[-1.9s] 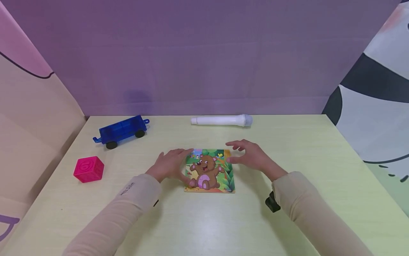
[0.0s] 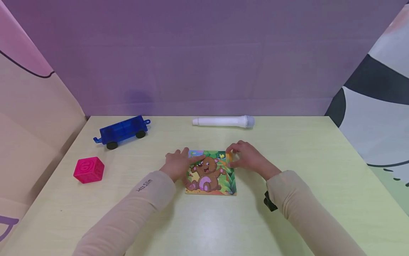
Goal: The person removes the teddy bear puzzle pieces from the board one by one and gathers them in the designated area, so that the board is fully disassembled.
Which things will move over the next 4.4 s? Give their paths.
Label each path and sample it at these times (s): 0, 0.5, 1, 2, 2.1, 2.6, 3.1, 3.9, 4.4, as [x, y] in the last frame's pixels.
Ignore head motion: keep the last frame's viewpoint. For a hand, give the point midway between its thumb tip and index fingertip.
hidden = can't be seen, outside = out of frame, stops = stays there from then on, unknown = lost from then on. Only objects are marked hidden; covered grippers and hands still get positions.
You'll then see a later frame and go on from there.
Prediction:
corner puzzle piece with yellow flower: [224, 158] [224, 159] [233, 153] [248, 155] stops
right hand: [234, 159] [234, 159] [245, 153] [257, 155] [258, 155] [250, 157] [236, 167] [233, 172] [234, 170]

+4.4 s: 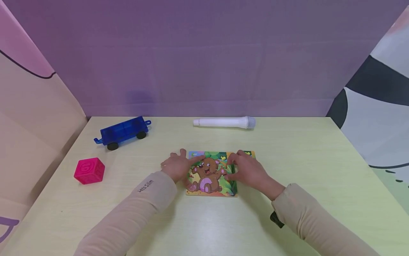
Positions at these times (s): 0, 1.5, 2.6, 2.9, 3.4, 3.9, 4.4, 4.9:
edge puzzle piece with bear paw: [225, 171] [226, 172] [258, 156] [266, 154] [269, 157] stops
right hand: [235, 171] [236, 173] [266, 157] [275, 155] [277, 157] [272, 159] [254, 169] [238, 181]

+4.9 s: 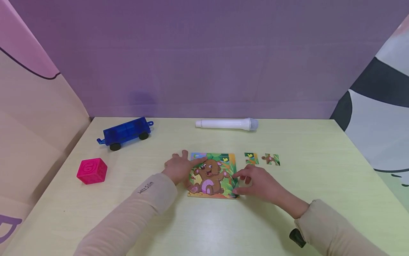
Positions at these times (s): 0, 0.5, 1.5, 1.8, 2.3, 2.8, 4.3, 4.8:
corner puzzle piece with green leaves: [229, 188] [228, 188] [228, 185] [228, 184] [249, 168] [281, 157] [291, 159] [291, 159]
right hand: [240, 183] [237, 187] [238, 182] [238, 182] [257, 168] [287, 158] [290, 156] [256, 157]

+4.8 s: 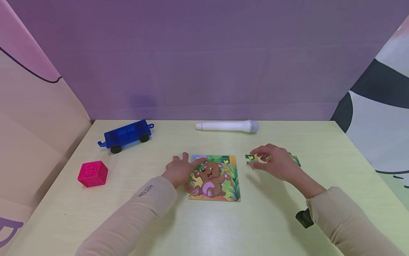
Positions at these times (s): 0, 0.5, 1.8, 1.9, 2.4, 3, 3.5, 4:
edge puzzle piece with bear forehead: [215, 164] [215, 164] [214, 163] [214, 163] [214, 163] [215, 165] [232, 165] [253, 172]
right hand: [257, 159] [233, 162] [228, 166] [228, 165] [225, 166] [227, 165] [243, 165] [262, 173]

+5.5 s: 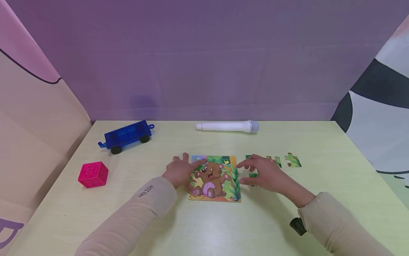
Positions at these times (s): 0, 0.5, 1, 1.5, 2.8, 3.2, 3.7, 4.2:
brown puzzle piece with bear mouth: [215, 177] [215, 177] [215, 176] [213, 175] [233, 171] [255, 170] [274, 174] [281, 180]
right hand: [245, 173] [228, 174] [226, 177] [226, 176] [245, 170] [264, 171] [283, 175] [289, 181]

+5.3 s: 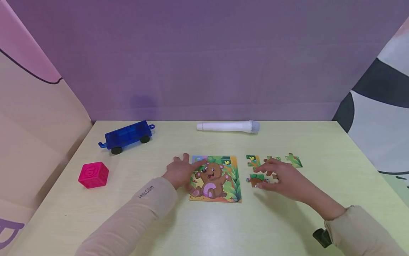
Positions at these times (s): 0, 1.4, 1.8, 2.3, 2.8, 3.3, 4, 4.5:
edge puzzle piece with pink bear belly: [215, 191] [214, 190] [214, 189] [218, 187] [217, 187] [226, 182] [258, 177] [288, 176]
right hand: [262, 178] [226, 191] [226, 189] [230, 187] [229, 187] [237, 181] [268, 176] [297, 176]

